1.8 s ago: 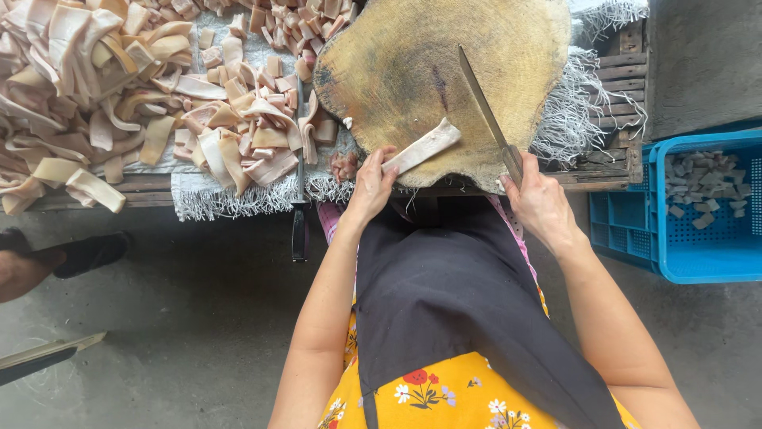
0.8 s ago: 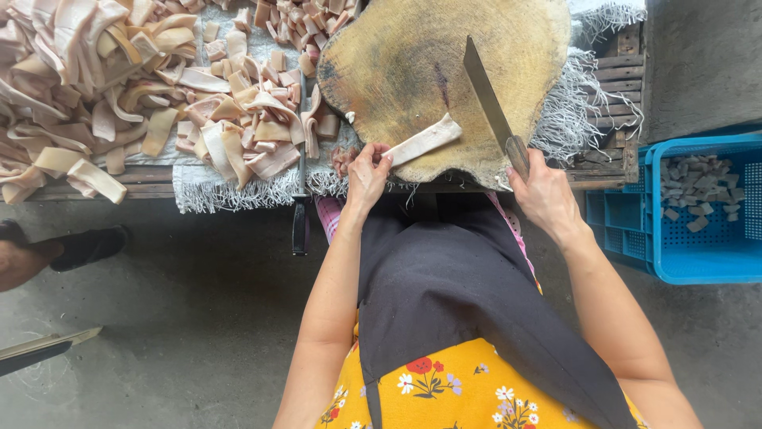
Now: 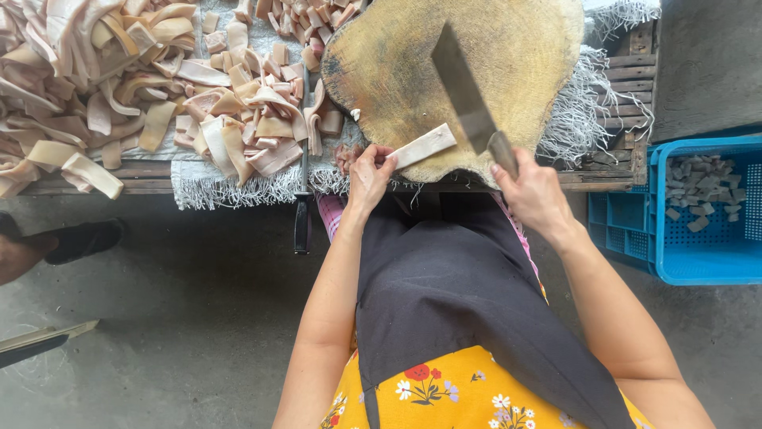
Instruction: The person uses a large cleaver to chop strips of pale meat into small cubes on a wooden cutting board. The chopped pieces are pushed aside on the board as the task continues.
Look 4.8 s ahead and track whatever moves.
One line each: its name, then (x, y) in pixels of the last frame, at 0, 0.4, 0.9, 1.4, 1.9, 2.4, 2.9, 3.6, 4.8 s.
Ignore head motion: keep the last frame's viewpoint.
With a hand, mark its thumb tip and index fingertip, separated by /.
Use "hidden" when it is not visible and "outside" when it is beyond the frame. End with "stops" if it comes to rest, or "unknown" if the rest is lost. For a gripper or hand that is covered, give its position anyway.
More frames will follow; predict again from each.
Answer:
large cleaver: (470, 105) (447, 120) (442, 103) (440, 95) (440, 84) (439, 127) (489, 119) (494, 113) (482, 79)
pale meat strip: (313, 116) (313, 116) (313, 116) (313, 116) (313, 116) (313, 116) (314, 115) (352, 118) (415, 152)
left hand: (393, 157)/(390, 153) (400, 155)/(395, 152) (408, 153)/(403, 149) (413, 152)/(410, 151) (407, 147)/(407, 141) (361, 146)/(356, 141) (314, 136)/(314, 127) (349, 106)/(359, 115) (385, 164)/(380, 160)
right hand: (493, 164)/(507, 150) (472, 179)/(488, 163) (468, 176)/(484, 163) (466, 178)/(482, 161) (464, 182)/(478, 164) (475, 201)/(486, 184) (506, 181)/(524, 168) (505, 175)/(527, 165) (501, 161)/(518, 145)

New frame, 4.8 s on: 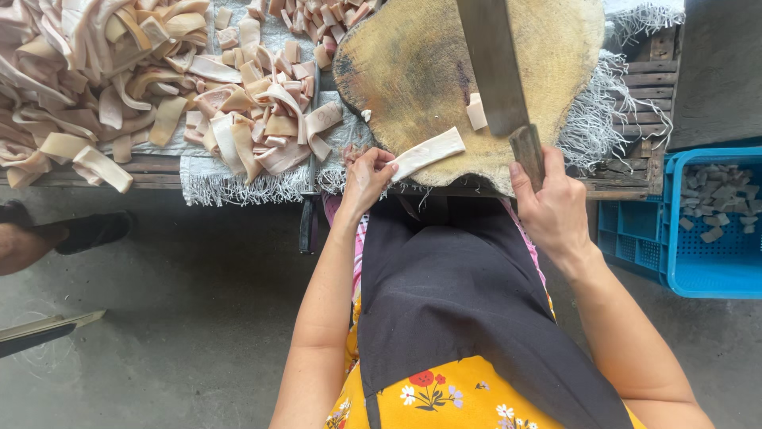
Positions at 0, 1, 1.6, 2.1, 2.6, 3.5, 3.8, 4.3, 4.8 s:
large cleaver: (500, 83) (483, 84) (477, 86) (456, 119) (449, 148) (498, 121) (496, 75) (483, 84) (479, 88)
pale meat strip: (289, 102) (289, 102) (289, 102) (289, 102) (281, 100) (442, 143) (426, 145) (424, 150) (427, 153)
heap of small meat cubes: (476, 112) (476, 112) (476, 112) (476, 112) (448, 118) (503, 107) stops
left hand: (395, 165)/(390, 160) (418, 157)/(412, 153) (426, 150)/(424, 147) (413, 147)/(411, 142) (307, 127)/(293, 118) (421, 159)/(421, 152) (392, 160)/(392, 151) (399, 159)/(396, 152) (412, 158)/(407, 151)
right hand: (515, 168)/(533, 152) (504, 178)/(519, 159) (502, 181)/(517, 164) (486, 193)/(498, 181) (483, 208)/(497, 192) (513, 185)/(531, 178) (513, 167)/(531, 150) (507, 173)/(523, 156) (503, 177)/(518, 157)

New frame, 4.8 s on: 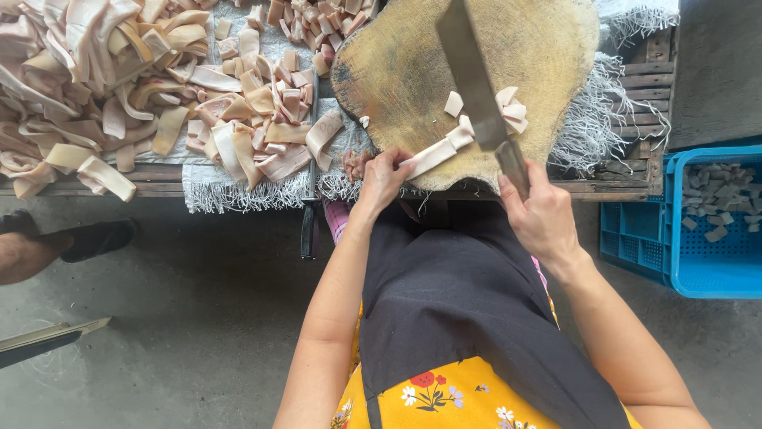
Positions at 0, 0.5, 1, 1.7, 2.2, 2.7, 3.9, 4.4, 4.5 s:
large cleaver: (479, 93) (474, 97) (459, 119) (465, 101) (482, 143) (497, 121) (458, 106) (465, 94) (451, 137)
pale meat strip: (321, 132) (321, 132) (321, 132) (321, 132) (321, 131) (431, 140) (432, 161) stops
heap of small meat cubes: (500, 113) (500, 113) (500, 113) (500, 113) (486, 120) (497, 114) stops
left hand: (413, 162)/(409, 156) (423, 158)/(420, 150) (429, 153)/(426, 147) (396, 145)/(390, 131) (313, 145)/(310, 145) (410, 135)/(417, 143) (406, 168)/(403, 166) (417, 164)/(414, 161) (417, 164)/(414, 159)
right hand: (504, 181)/(519, 160) (499, 180)/(514, 161) (487, 192)/(501, 176) (493, 193)/(505, 177) (509, 204)/(524, 191) (514, 186)/(533, 180) (484, 190)/(498, 173) (487, 188)/(505, 168) (479, 200)/(497, 189)

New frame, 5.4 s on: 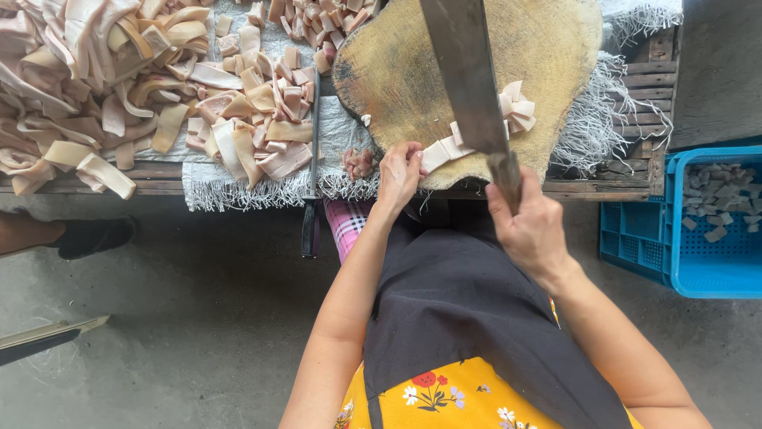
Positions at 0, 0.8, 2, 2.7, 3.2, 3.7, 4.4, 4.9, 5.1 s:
large cleaver: (472, 83) (433, 176) (508, 120) (510, 123) (508, 117) (510, 113) (508, 67) (496, 68) (453, 126)
wide pinkish meat strip: (286, 160) (288, 156) (442, 126) (442, 126) (454, 122) (474, 107) (434, 146) stops
long pinkish meat strip: hidden hidden (392, 149) (370, 135) (365, 139) stops
left hand: (418, 152)/(420, 148) (295, 172)/(281, 161) (408, 95)/(411, 82) (406, 139)/(412, 132) (443, 124)/(434, 120) (456, 93)/(458, 81) (404, 152)/(400, 149) (406, 149)/(404, 148) (409, 146)/(406, 143)
right hand: (491, 190)/(505, 171) (478, 233)/(487, 213) (518, 187)/(536, 180) (518, 191)/(534, 191) (520, 186)/(536, 187) (519, 183)/(536, 181) (514, 167)/(535, 150) (514, 168)/(532, 153) (477, 190)/(497, 181)

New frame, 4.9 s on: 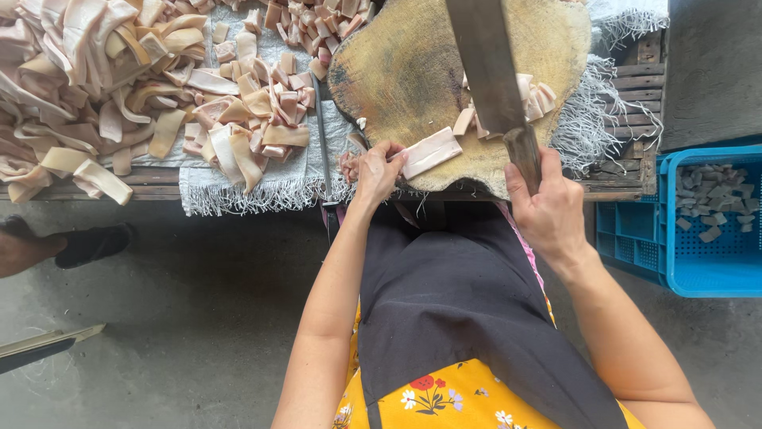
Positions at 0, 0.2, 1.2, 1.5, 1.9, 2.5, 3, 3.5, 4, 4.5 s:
large cleaver: (492, 74) (451, 131) (449, 103) (459, 133) (449, 88) (458, 95) (471, 136) (478, 124) (487, 121) (494, 120)
long pinkish meat strip: (357, 142) (357, 142) (357, 142) (357, 142) (357, 142) (357, 142) (371, 164) (369, 167) (394, 99) (438, 123)
left hand: (404, 154)/(402, 153) (407, 151)/(404, 148) (418, 149)/(419, 146) (412, 146)/(407, 145) (426, 156)/(423, 160) (360, 153)/(362, 148) (385, 168)/(360, 158) (366, 163)/(358, 155) (399, 148)/(404, 126) (411, 124)/(395, 109)
right hand: (511, 171)/(529, 156) (476, 193)/(495, 184) (477, 188)/(494, 168) (485, 194)/(499, 181) (475, 193)/(490, 176) (489, 185)/(501, 164) (501, 198)/(517, 186) (497, 190)/(513, 180) stops

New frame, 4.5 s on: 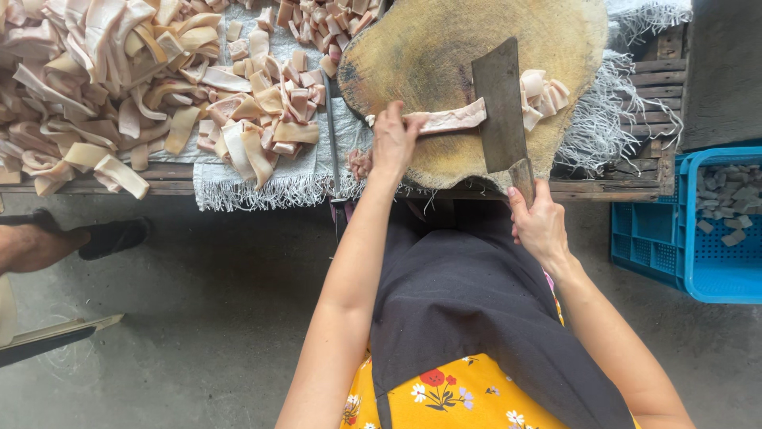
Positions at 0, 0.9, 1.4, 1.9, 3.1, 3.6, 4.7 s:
large cleaver: (502, 117) (489, 116) (482, 140) (459, 134) (503, 71) (503, 123) (483, 106)
long pinkish meat strip: (443, 120) (460, 131) (457, 135) (480, 97) (466, 112) (466, 112) (411, 149)
left hand: (418, 120)/(402, 106) (443, 141)/(443, 137) (446, 143)/(445, 135) (442, 143)/(440, 136) (411, 148)/(409, 146) (358, 171)/(361, 157) (385, 163)/(381, 158)
right hand: (509, 189)/(521, 182) (501, 195)/(508, 185) (493, 209)/(496, 207) (474, 207)/(489, 196) (517, 148)/(531, 132) (514, 195)/(532, 177) (508, 184)/(521, 162)

